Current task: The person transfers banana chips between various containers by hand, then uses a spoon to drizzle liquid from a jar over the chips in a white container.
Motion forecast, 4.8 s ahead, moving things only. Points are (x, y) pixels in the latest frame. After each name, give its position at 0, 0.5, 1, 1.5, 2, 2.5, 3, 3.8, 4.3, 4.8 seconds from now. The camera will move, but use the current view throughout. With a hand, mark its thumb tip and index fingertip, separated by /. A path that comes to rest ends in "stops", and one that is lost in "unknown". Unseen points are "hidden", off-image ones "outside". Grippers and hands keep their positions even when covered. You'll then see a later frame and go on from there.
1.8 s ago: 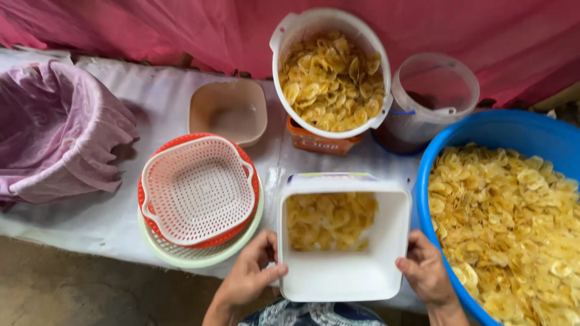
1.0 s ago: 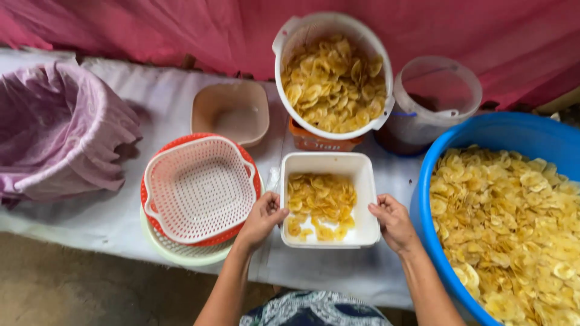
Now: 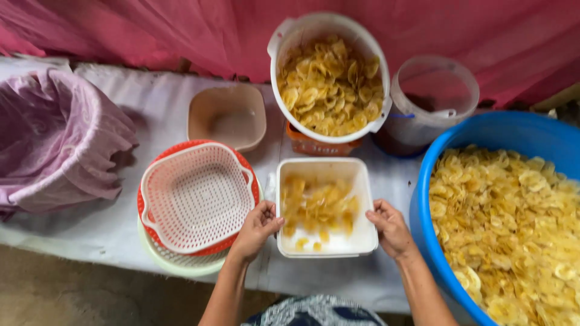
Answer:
white square plastic tub of banana chips: (325, 207) (327, 208) (332, 217) (335, 219) (343, 232) (348, 238) (341, 231) (326, 217) (331, 211) (338, 218)
left hand: (284, 220)/(281, 213) (284, 224)/(278, 216) (285, 232)/(280, 225) (286, 238)/(280, 228) (284, 262)/(282, 250) (280, 268)/(274, 254) (281, 257)/(276, 241) (284, 221)/(280, 215) (285, 229)/(280, 220) (287, 241)/(282, 231)
right hand: (367, 213)/(365, 208) (372, 215)/(370, 208) (377, 231)/(371, 214) (382, 236)/(378, 210) (390, 250)/(386, 218) (400, 256)/(395, 219) (396, 253)/(387, 218) (367, 222)/(363, 212) (376, 232)/(370, 213) (388, 240)/(381, 217)

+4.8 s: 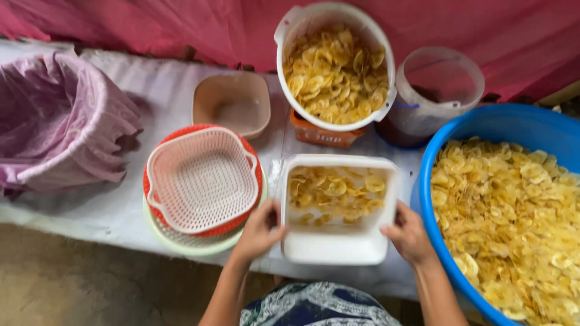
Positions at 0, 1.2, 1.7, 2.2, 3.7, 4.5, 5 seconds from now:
left hand: (288, 231)/(283, 221) (289, 213)/(285, 206) (289, 215)/(284, 206) (282, 239)/(276, 226) (284, 239)/(280, 225) (284, 219)/(280, 209) (289, 229)/(283, 218)
right hand: (386, 232)/(380, 209) (375, 214)/(370, 203) (380, 218)/(374, 197) (385, 232)/(379, 204) (390, 234)/(382, 207) (374, 220)/(369, 205) (381, 229)/(377, 201)

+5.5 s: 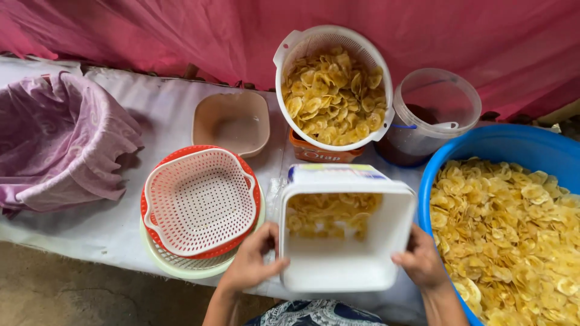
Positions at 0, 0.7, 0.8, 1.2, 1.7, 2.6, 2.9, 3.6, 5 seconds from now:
white square plastic tub of banana chips: (343, 230) (334, 222) (331, 220) (337, 226) (356, 234) (332, 219) (347, 232) (332, 215) (346, 234)
left hand: (285, 262)/(279, 247) (288, 234)/(283, 223) (288, 228)/(284, 222) (286, 250)/(279, 237) (291, 267)/(285, 253) (289, 227)/(285, 221) (288, 254)/(283, 240) (288, 226)/(284, 219) (288, 257)/(282, 247)
right hand: (390, 253)/(389, 218) (378, 237)/(372, 221) (372, 229)/(369, 221) (384, 248)/(381, 221) (408, 261)/(402, 226) (377, 227)/(375, 219) (393, 254)/(390, 223) (374, 228)/(370, 215) (400, 252)/(395, 225)

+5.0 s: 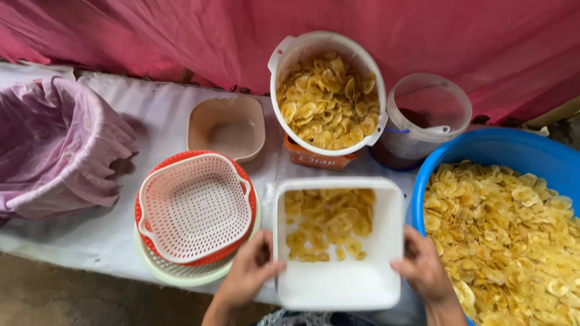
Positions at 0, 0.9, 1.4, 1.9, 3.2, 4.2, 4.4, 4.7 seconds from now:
white square plastic tub of banana chips: (338, 244) (328, 226) (324, 228) (320, 231) (330, 241) (330, 229) (337, 240) (318, 219)
left hand: (281, 269)/(275, 259) (287, 231)/(282, 229) (284, 228)/(279, 227) (279, 231)/(276, 230) (279, 262)/(271, 254) (287, 230)/(281, 230) (277, 258)/(271, 248) (277, 225)/(273, 228)
right hand: (391, 260)/(385, 233) (368, 232)/(367, 223) (364, 231)/(363, 222) (359, 235)/(356, 228) (385, 260)/(375, 234) (374, 235)/(371, 225) (390, 262)/(384, 229) (359, 228)/(355, 218)

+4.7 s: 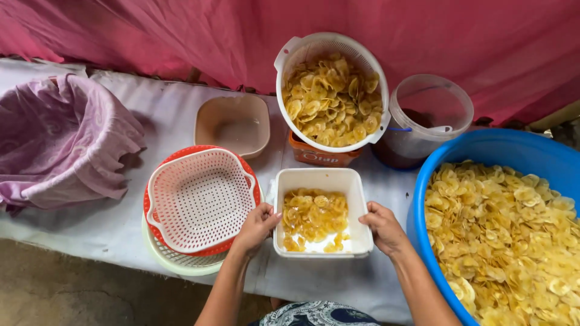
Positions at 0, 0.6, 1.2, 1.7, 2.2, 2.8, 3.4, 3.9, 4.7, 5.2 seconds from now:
white square plastic tub of banana chips: (321, 213) (329, 225) (333, 227) (332, 225) (328, 229) (336, 230) (341, 228) (342, 239) (320, 222) (326, 220)
left hand: (281, 218)/(278, 220) (281, 234)/(276, 231) (281, 247)/(274, 241) (281, 242)/(276, 236) (280, 243)/(274, 238) (281, 252)/(275, 245) (280, 252)/(274, 242) (283, 258)/(276, 249) (280, 219)/(276, 219) (285, 222)/(281, 222)
right hand: (361, 223)/(358, 213) (376, 236)/(369, 221) (385, 242)/(379, 223) (383, 241)/(376, 219) (376, 240)/(370, 223) (384, 244)/(377, 216) (390, 254)/(385, 220) (391, 257)/(386, 225) (359, 229)/(358, 220) (365, 230)/(359, 217)

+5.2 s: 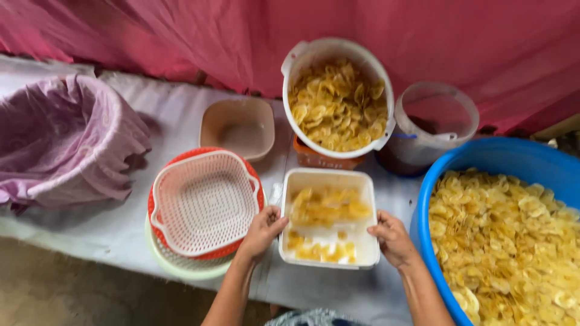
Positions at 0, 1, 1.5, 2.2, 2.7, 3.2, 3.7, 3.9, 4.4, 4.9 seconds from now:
white square plastic tub of banana chips: (329, 218) (336, 217) (334, 223) (326, 222) (335, 213) (341, 222) (342, 231) (326, 224) (330, 223) (328, 213)
left hand: (288, 219)/(284, 218) (286, 231)/(281, 225) (285, 238)/(280, 232) (286, 221)/(281, 220) (289, 230)/(283, 226) (286, 236)/(281, 229) (283, 254)/(277, 244) (286, 223)/(281, 222) (290, 226)/(284, 225) (283, 228)/(278, 225)
right hand: (369, 229)/(363, 216) (380, 237)/(375, 211) (378, 242)/(376, 220) (364, 231)/(362, 221) (377, 229)/(373, 216) (386, 244)/(385, 216) (388, 257)/(388, 223) (365, 230)/(363, 223) (370, 230)/(369, 224) (370, 229)/(364, 211)

